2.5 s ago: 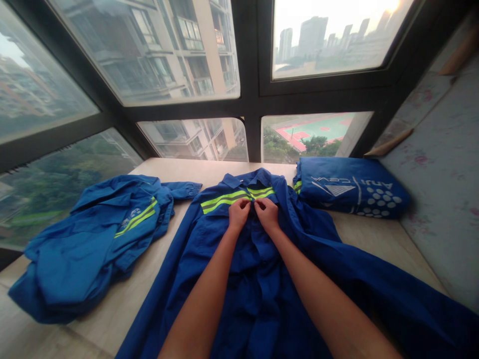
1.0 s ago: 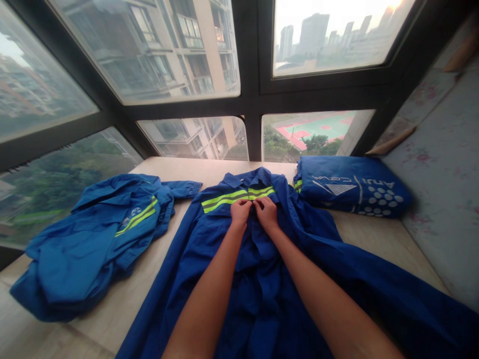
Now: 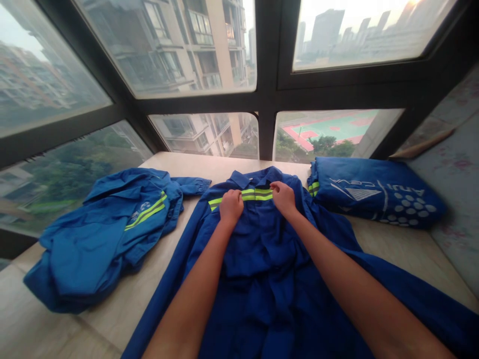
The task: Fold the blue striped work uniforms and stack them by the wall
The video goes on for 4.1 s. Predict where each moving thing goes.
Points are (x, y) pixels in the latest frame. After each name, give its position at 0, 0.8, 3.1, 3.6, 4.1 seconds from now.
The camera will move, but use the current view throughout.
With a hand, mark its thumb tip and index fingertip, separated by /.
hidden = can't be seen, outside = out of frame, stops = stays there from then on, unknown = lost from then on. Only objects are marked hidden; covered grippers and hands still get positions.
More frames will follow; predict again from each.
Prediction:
left hand: (241, 196)/(244, 195) (228, 230)/(229, 216) unknown
right hand: (273, 191)/(267, 187) (274, 225)/(271, 210) outside unknown

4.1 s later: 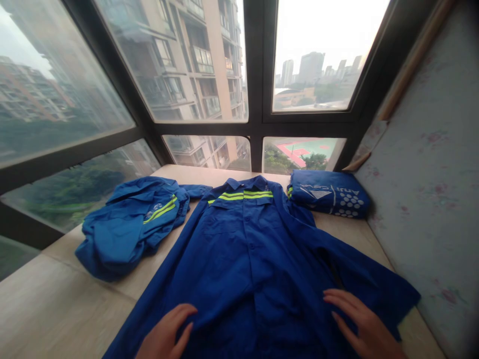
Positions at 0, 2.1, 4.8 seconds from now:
right hand: (337, 316)/(326, 303) (270, 187)/(270, 183) unknown

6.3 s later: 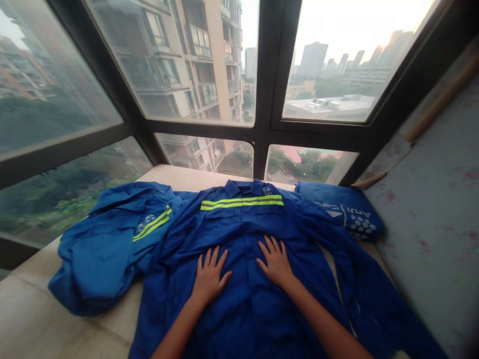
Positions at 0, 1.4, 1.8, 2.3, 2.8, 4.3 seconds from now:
dark blue work shirt with neon stripes: (245, 254) (249, 267) (247, 265) (248, 265) (247, 268) (248, 271)
left hand: (229, 270)/(228, 251) outside outside outside outside/(158, 349) outside
right hand: (260, 261)/(259, 246) outside outside outside (361, 351)/(355, 337) outside

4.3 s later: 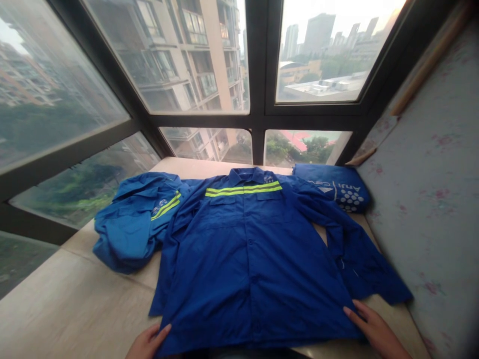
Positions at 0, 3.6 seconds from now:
dark blue work shirt with neon stripes: (247, 239) (246, 230)
left hand: (174, 326)/(173, 336) (192, 278)/(192, 269)
right hand: (346, 307)/(343, 306) (343, 272)/(340, 268)

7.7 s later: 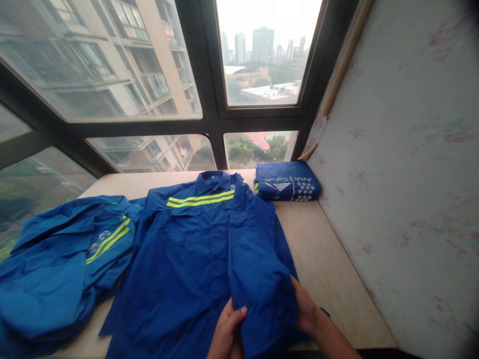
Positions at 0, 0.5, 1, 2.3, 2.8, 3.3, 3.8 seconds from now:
dark blue work shirt with neon stripes: (215, 251) (214, 252) (215, 253) (214, 250) (218, 245) (216, 242) (216, 240)
left hand: (247, 309)/(248, 288) (246, 331)/(246, 328) (256, 319)/(262, 313) unknown
right hand: (280, 270)/(262, 285) (284, 289)/(275, 293) (282, 286)/(279, 273) (291, 256)/(289, 254) (272, 207)/(272, 207) (275, 211)/(275, 211) (275, 208)/(275, 209)

